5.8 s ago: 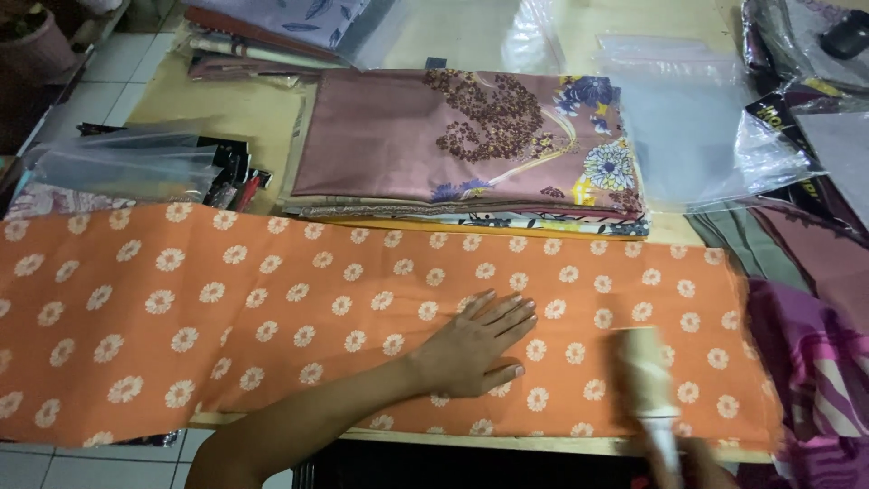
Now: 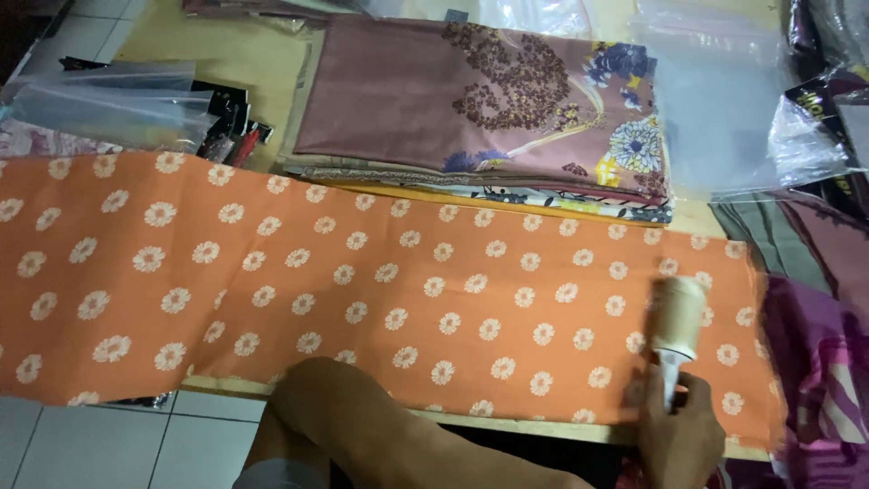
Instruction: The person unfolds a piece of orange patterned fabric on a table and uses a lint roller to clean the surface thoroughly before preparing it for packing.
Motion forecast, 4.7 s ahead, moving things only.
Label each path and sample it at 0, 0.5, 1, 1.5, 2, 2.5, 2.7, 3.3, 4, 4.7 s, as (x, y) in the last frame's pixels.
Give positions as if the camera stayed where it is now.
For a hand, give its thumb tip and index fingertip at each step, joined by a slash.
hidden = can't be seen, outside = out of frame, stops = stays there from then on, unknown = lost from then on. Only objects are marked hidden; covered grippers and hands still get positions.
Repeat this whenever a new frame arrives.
lint roller with white handle: (673, 340) (625, 325) (593, 328) (585, 303) (576, 289) (614, 291) (683, 283) (720, 285) (679, 279) (698, 283)
right hand: (650, 370)/(666, 384) (616, 364)/(628, 377) (601, 375)/(609, 383) (593, 341)/(605, 344) (591, 343)/(605, 315) (627, 343)/(646, 320) (682, 336)/(700, 317) (696, 337)/(728, 315) (673, 332)/(693, 306) (679, 334)/(696, 309)

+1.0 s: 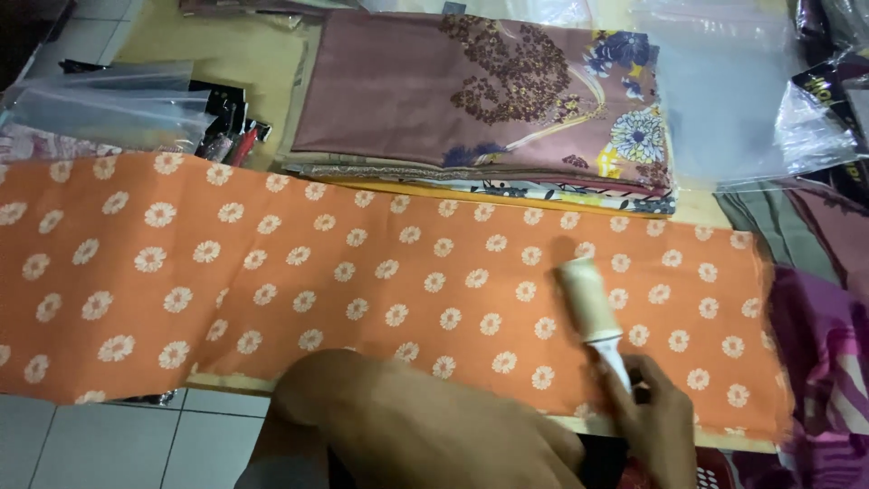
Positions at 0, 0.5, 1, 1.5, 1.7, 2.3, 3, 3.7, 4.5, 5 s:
lint roller with white handle: (596, 321) (588, 295) (579, 282) (617, 283) (688, 274) (727, 275) (684, 270) (703, 273) (543, 298) (754, 298)
left hand: outside (555, 270)/(558, 273) (527, 255)/(534, 229) (527, 255)/(535, 228) (527, 254)/(534, 228) (527, 254)/(534, 229) (526, 254)/(533, 228) (526, 253)/(533, 228) (536, 245)/(527, 193) (538, 250)/(533, 214)
right hand: (605, 368)/(612, 376) (596, 334)/(609, 336) (593, 336)/(608, 307) (631, 335)/(650, 312) (687, 328)/(707, 309) (702, 329)/(735, 306) (678, 324)/(699, 297) (684, 326)/(702, 300) (567, 370)/(568, 330) (715, 347)/(734, 325)

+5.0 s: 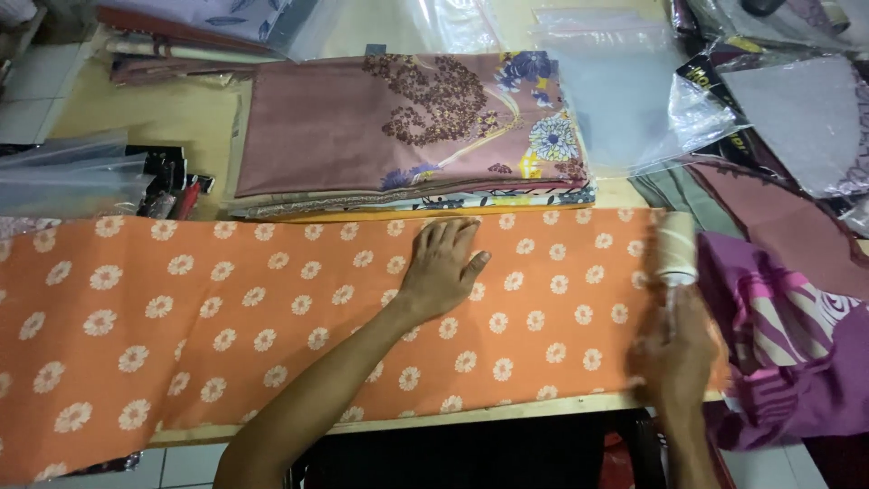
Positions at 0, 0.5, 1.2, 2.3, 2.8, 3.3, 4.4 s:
lint roller with white handle: (676, 264) (480, 283) (477, 286) (478, 270) (655, 254) (489, 308) (620, 333)
left hand: (485, 254)/(477, 223) (466, 236)/(474, 223) (461, 252)/(462, 218) (448, 243)/(438, 213) (450, 255)/(447, 229) (425, 232)/(424, 222) (438, 245)/(438, 227)
right hand: (655, 313)/(666, 290) (490, 340)/(489, 304) (480, 326)/(493, 321) (484, 311)/(489, 306) (641, 297)/(651, 294) (504, 360)/(503, 353) (627, 397)/(640, 370)

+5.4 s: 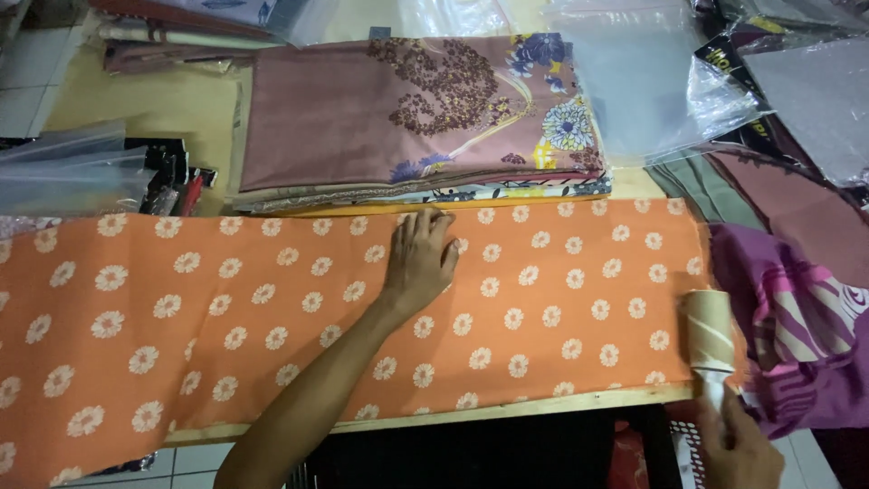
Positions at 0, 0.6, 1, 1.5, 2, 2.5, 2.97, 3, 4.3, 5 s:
lint roller with white handle: (710, 350) (504, 300) (706, 259) (496, 264) (485, 260) (396, 263) (249, 266) (252, 265) (327, 312) (391, 346)
left hand: (456, 241)/(452, 219) (439, 226)/(440, 214) (451, 241)/(450, 224) (508, 296)/(478, 285) (492, 299)/(471, 290) (398, 299)/(382, 279) (254, 295)/(234, 286) (261, 296)/(240, 286) (332, 353)/(317, 339) (386, 387)/(371, 372)
right hand: (699, 405)/(718, 385) (533, 359)/(537, 350) (693, 308)/(702, 289) (573, 277)/(569, 268) (650, 178)/(649, 174) (660, 174)/(654, 172) (657, 176)/(652, 176) (658, 176)/(654, 177) (601, 200)/(610, 184) (608, 203)/(617, 208)

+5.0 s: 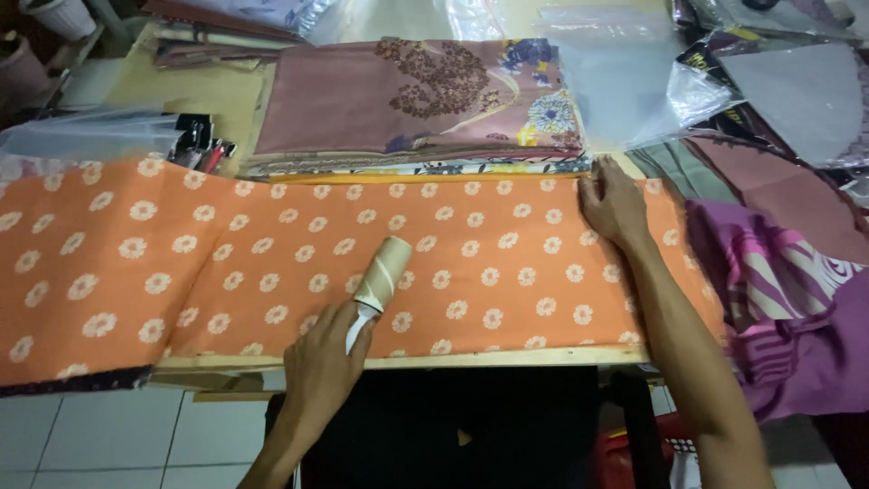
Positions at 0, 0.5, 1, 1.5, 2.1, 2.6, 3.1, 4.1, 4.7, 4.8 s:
lint roller with white handle: (373, 291) (243, 261) (272, 268) (349, 287) (216, 282) (237, 303) (340, 323) (285, 313) (436, 304) (434, 297)
left hand: (366, 327)/(354, 315) (259, 294)/(235, 277) (278, 300)/(258, 298) (340, 324)/(323, 319) (231, 317)/(211, 320) (247, 337)/(222, 335) (332, 358)/(315, 353) (288, 348)/(267, 336) (424, 341)/(407, 324) (425, 334)/(411, 321)

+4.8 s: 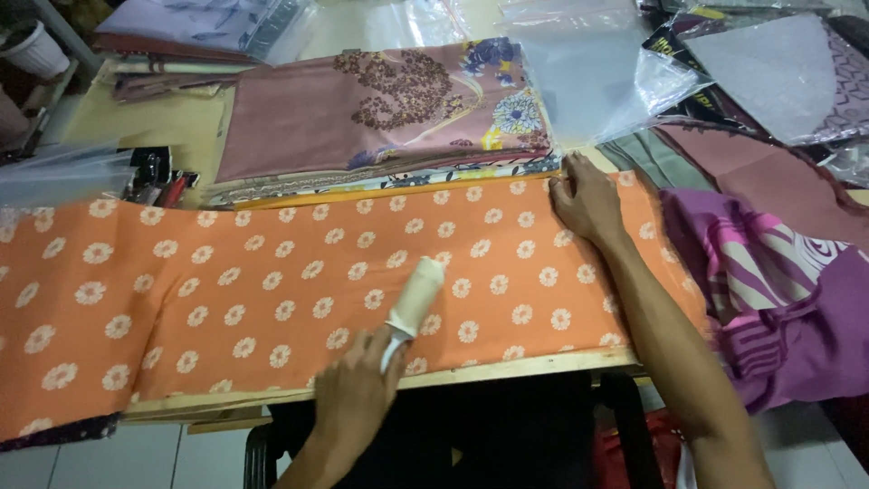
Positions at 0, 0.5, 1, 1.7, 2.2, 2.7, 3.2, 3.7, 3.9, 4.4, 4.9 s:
lint roller with white handle: (409, 314) (194, 303) (345, 287) (406, 289) (213, 266) (387, 276) (223, 258) (323, 267) (336, 270) (196, 258) (315, 254)
left hand: (402, 354)/(388, 341) (214, 328)/(194, 339) (346, 321)/(325, 306) (394, 329)/(375, 321) (208, 306)/(207, 301) (381, 309)/(367, 304) (233, 286)/(217, 289) (327, 300)/(308, 296) (336, 303)/(323, 297) (207, 285)/(188, 288) (312, 286)/(298, 282)
right hand: (556, 177)/(566, 181) (555, 176)/(568, 183) (557, 178)/(570, 184) (554, 183)/(564, 171) (555, 183)/(566, 175) (554, 183)/(564, 173) (556, 180)/(567, 178) (554, 183)/(565, 173) (554, 182)/(564, 165) stops

